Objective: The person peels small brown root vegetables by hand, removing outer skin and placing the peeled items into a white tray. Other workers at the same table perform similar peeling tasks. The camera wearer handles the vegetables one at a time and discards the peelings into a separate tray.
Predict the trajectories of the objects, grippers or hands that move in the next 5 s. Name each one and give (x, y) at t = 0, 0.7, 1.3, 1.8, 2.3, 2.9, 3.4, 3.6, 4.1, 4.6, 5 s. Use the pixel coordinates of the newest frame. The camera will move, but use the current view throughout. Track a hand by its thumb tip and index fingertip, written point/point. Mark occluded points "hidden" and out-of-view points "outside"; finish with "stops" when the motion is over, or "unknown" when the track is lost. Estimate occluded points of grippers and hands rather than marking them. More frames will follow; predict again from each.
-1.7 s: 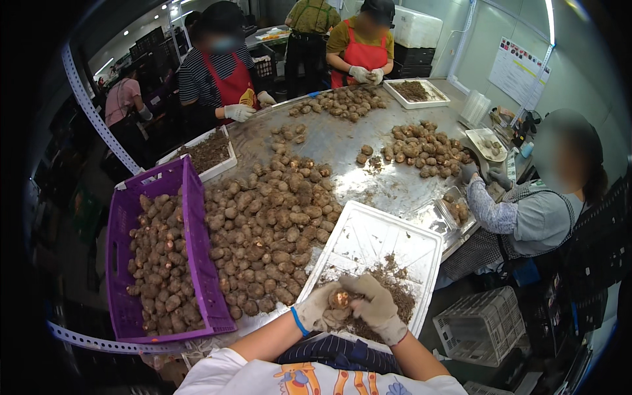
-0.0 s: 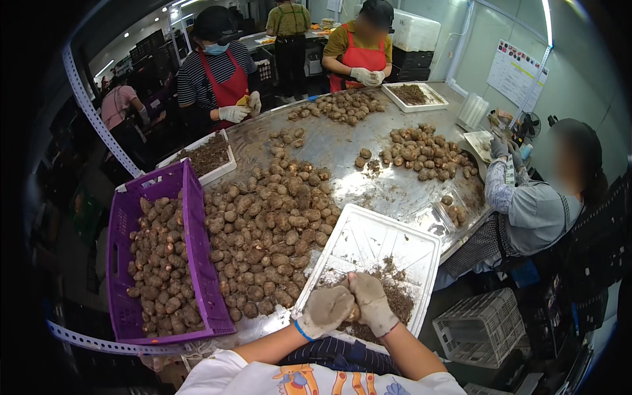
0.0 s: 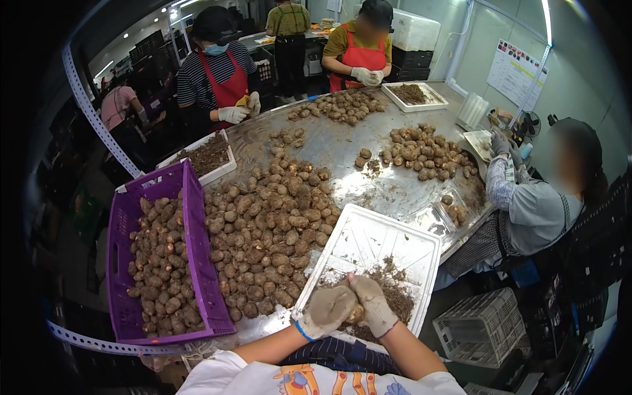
small brown taro root: (354, 313) (338, 300) (339, 304) (343, 299) (345, 298) hidden hidden hidden hidden hidden hidden
oblong brown taro root: hidden hidden hidden hidden hidden hidden (318, 292) (330, 285) (350, 293) (337, 289) (332, 294)
left hand: (352, 294)/(349, 297) (334, 275)/(349, 289) (337, 281)/(345, 291) (335, 277)/(340, 282) (334, 289)/(337, 287) (283, 279)/(283, 261) (317, 291)/(321, 287) (325, 275)/(334, 280) (338, 278)/(339, 283) (341, 269)/(344, 274) (331, 278)/(344, 285)
right hand: (351, 275)/(346, 286) (348, 302)/(345, 286) (350, 299)/(343, 292) (343, 311)/(353, 281) (345, 307)/(349, 281) (369, 234)/(363, 232) (322, 282)/(323, 266) (331, 279)/(331, 276) (348, 270)/(344, 280) (349, 276)/(341, 275) (329, 301)/(334, 274)

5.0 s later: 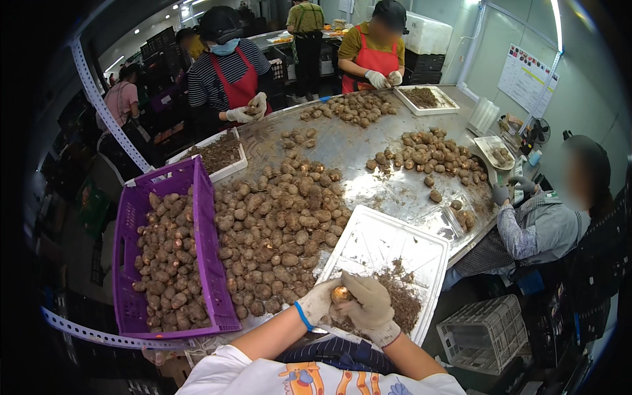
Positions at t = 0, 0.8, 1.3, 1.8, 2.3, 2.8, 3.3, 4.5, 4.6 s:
oblong brown taro root: (341, 295) (349, 292) (351, 295) (349, 293) (347, 297) (351, 296) (353, 298) hidden hidden
left hand: (339, 279)/(352, 287) (338, 271)/(346, 282) (345, 281)/(351, 284) (341, 285)/(345, 280) (339, 280)/(343, 281) (338, 288)/(347, 282) (341, 290)/(345, 284) (291, 269)/(288, 257) (294, 266)/(290, 257)
right hand: (337, 302)/(344, 276) (349, 303)/(354, 274) (349, 299)/(354, 276) (350, 302)/(358, 278) (361, 303)/(358, 286) (350, 307)/(358, 281) (349, 307)/(371, 272) (349, 252)/(342, 250) (348, 270)/(339, 268)

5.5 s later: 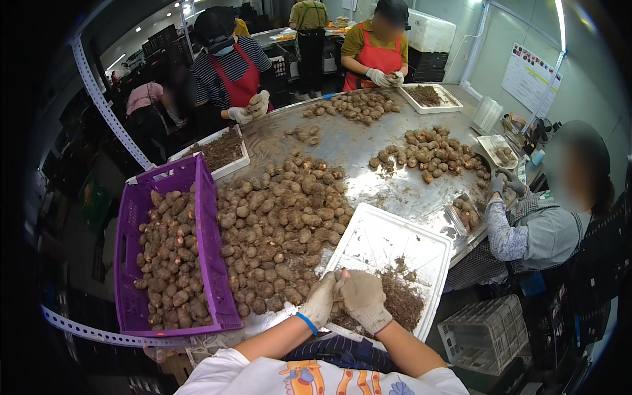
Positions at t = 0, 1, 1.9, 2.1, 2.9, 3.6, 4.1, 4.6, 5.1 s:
plump brown taro root: (339, 288) (354, 299) (345, 293) (349, 294) (348, 290) (346, 292) (355, 294) (355, 297) (351, 293)
left hand: (334, 273)/(345, 278) (347, 269)/(354, 277) (338, 269)/(347, 273) (343, 272)/(348, 281) (338, 269)/(345, 271) (350, 286)/(354, 286) (354, 291)/(358, 285) (348, 290)/(352, 286) (339, 284)/(345, 273)
right hand: (344, 274)/(344, 282) (355, 263)/(354, 278) (343, 299)/(347, 270) (350, 290)/(352, 277) (349, 295)/(354, 266) (351, 300)/(354, 267) (350, 305)/(358, 267) (350, 307)/(359, 269) (354, 308)/(361, 273)

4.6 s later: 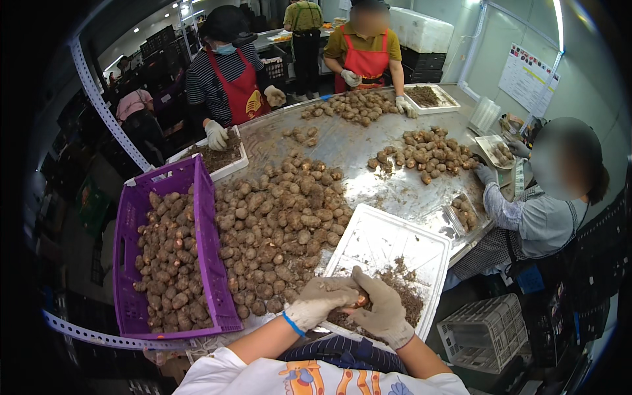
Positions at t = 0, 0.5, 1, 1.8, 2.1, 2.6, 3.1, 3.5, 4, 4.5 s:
left hand: (349, 291)/(353, 287) (340, 285)/(346, 275) (353, 294)/(358, 277) (344, 292)/(350, 282) (345, 288)/(347, 273) (327, 270)/(334, 268) (350, 295)/(354, 283) (343, 290)/(343, 270) (329, 275)/(340, 273) (341, 287)/(342, 283)
right hand: (351, 308)/(360, 271) (355, 309)/(362, 274) (353, 304)/(372, 265) (354, 307)/(376, 269) (355, 309)/(373, 269) (357, 309)/(398, 262) (358, 311)/(405, 260) (362, 314)/(396, 262) (362, 319)/(376, 281) (360, 308)/(365, 280)

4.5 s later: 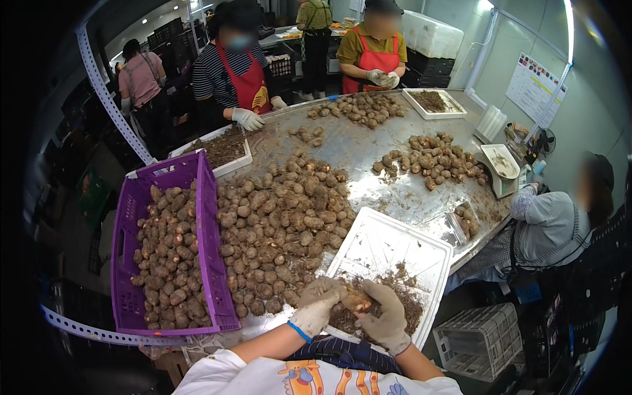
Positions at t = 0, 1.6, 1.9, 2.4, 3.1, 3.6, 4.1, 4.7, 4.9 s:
large brown taro root: hidden hidden (275, 253) (339, 289) (339, 295) (329, 302) (337, 305) stops
left hand: (342, 291)/(343, 287) (284, 281)/(276, 279) (283, 262)/(273, 242) (338, 279)/(339, 285) (336, 281)/(335, 280) (327, 279)/(335, 283) (335, 285)/(353, 290) (343, 291)/(357, 290) (346, 290)/(359, 292)
right hand: (360, 313)/(367, 285) (371, 253)/(374, 241) (348, 296)/(346, 282) (343, 273)/(342, 280) (351, 282)/(344, 276) (351, 296)/(348, 284) (337, 310)/(343, 284) (337, 309)/(341, 296) (353, 300)/(348, 296)

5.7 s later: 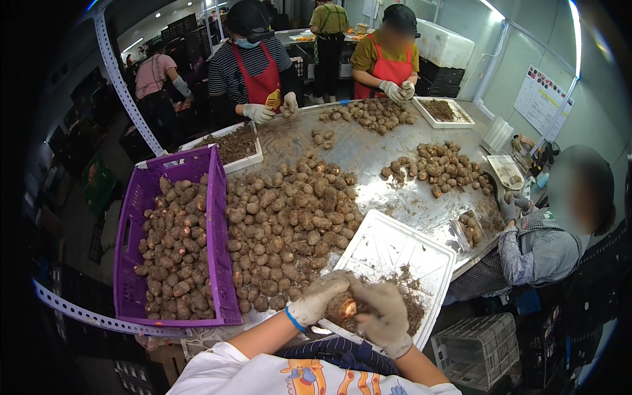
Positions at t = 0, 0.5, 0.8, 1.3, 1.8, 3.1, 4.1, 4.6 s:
large brown taro root: (344, 305) (340, 295) (349, 300) (354, 301) (351, 300) (354, 299) (358, 306) (353, 312)
left hand: (347, 283)/(357, 288) (339, 276)/(347, 276) (347, 281)/(349, 279) (350, 291)/(352, 281) (346, 283)/(351, 279) (337, 274)/(345, 273) (356, 309)/(361, 286) (353, 304)/(360, 292)
right hand: (358, 307)/(359, 290) (357, 317)/(355, 304) (349, 315)/(355, 278) (346, 313)/(372, 272) (352, 312)/(372, 271) (356, 310)/(388, 273) (355, 322)/(367, 268) (343, 324)/(365, 270)

